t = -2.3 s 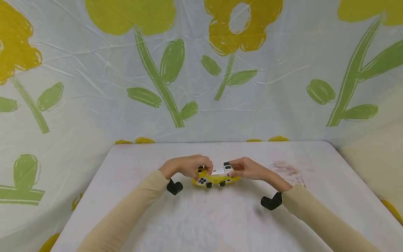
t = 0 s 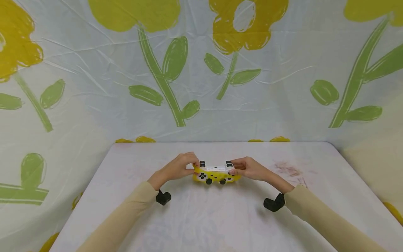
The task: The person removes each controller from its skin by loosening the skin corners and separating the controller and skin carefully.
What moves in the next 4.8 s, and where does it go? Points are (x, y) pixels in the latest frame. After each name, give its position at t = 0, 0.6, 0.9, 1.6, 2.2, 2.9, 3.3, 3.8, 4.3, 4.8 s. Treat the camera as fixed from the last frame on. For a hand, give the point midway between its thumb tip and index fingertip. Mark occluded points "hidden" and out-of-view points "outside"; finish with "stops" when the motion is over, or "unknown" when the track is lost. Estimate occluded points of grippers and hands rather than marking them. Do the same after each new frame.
left hand: (205, 173) (202, 175) (201, 175) (198, 175) (197, 178) (201, 176) (201, 172) (205, 166) (203, 166) (202, 168)

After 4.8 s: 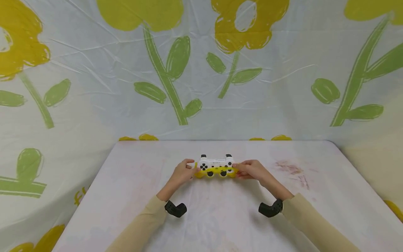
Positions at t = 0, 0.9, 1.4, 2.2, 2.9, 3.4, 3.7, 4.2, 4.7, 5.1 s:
right hand: (241, 167) (240, 173) (240, 172) (243, 176) (242, 175) (236, 173) (232, 172) (232, 172) (232, 177) (232, 179)

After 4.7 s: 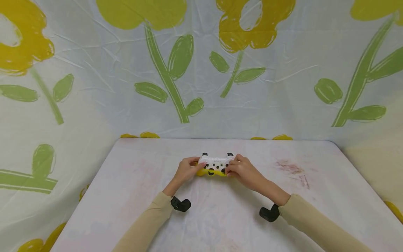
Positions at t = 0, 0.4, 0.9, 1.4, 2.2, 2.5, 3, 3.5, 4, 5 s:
yellow silicone controller skin: (217, 173) (217, 174) (217, 173) (218, 173) (215, 170) (214, 169) (211, 170) (207, 172) (209, 174) (210, 175)
right hand: (234, 176) (234, 178) (236, 177) (238, 179) (229, 175) (221, 171) (220, 171) (217, 172) (218, 176) (222, 177)

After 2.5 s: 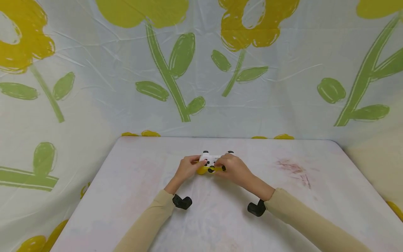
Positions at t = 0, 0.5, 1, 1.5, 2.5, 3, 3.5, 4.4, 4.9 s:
right hand: (222, 171) (221, 170) (218, 172) (219, 176) (223, 177) (238, 168) (246, 167) stops

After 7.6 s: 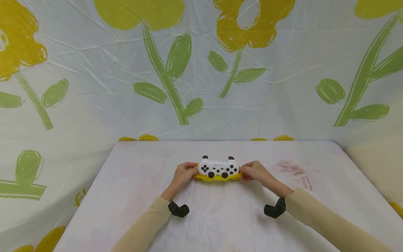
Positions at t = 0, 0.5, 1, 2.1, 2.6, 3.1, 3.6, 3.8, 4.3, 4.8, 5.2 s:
white game controller: (218, 168) (219, 167) (219, 167) (219, 165) (219, 166) (218, 164) (218, 163) (218, 164) (218, 163) (217, 159) (215, 159)

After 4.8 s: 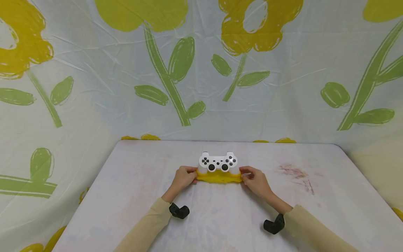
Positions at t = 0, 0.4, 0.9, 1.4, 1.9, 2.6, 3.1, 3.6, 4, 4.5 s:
left hand: (204, 172) (202, 172) (203, 171) (204, 173) (205, 176) (203, 174) (202, 176) (202, 175) (201, 177) (200, 180)
right hand: (247, 173) (246, 174) (243, 177) (241, 180) (243, 180) (241, 184) (240, 186) stops

